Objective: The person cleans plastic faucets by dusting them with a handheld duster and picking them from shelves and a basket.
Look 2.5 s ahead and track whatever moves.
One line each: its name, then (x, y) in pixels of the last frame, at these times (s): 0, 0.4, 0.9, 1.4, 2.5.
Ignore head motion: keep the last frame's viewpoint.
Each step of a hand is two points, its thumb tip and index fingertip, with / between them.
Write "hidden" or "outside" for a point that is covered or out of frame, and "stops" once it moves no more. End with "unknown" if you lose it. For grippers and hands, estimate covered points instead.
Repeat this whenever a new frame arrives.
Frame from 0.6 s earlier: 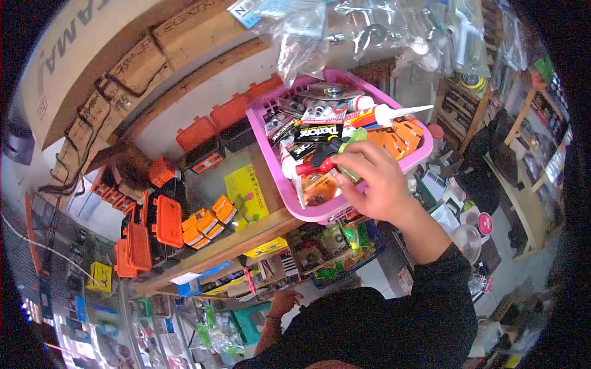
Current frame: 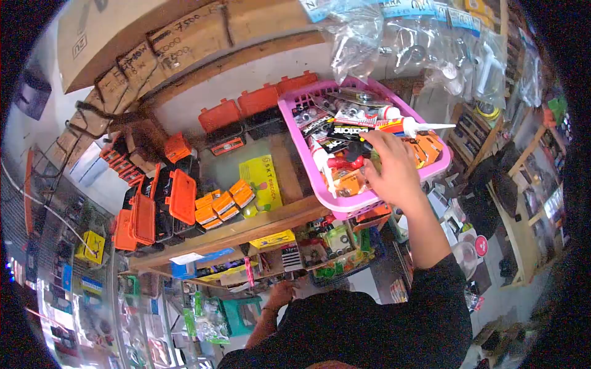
green and black plastic faucet: (371, 158) (369, 157) (332, 201) (223, 267) (248, 297)
left hand: (290, 287)/(296, 288) (282, 288)/(287, 288) (273, 284)/(283, 284) (247, 280)/(257, 274) (235, 305)/(242, 292)
right hand: (370, 163)/(369, 135) (371, 162)/(363, 139) (335, 203)/(332, 190) (226, 266)/(218, 255) (245, 287)/(246, 282)

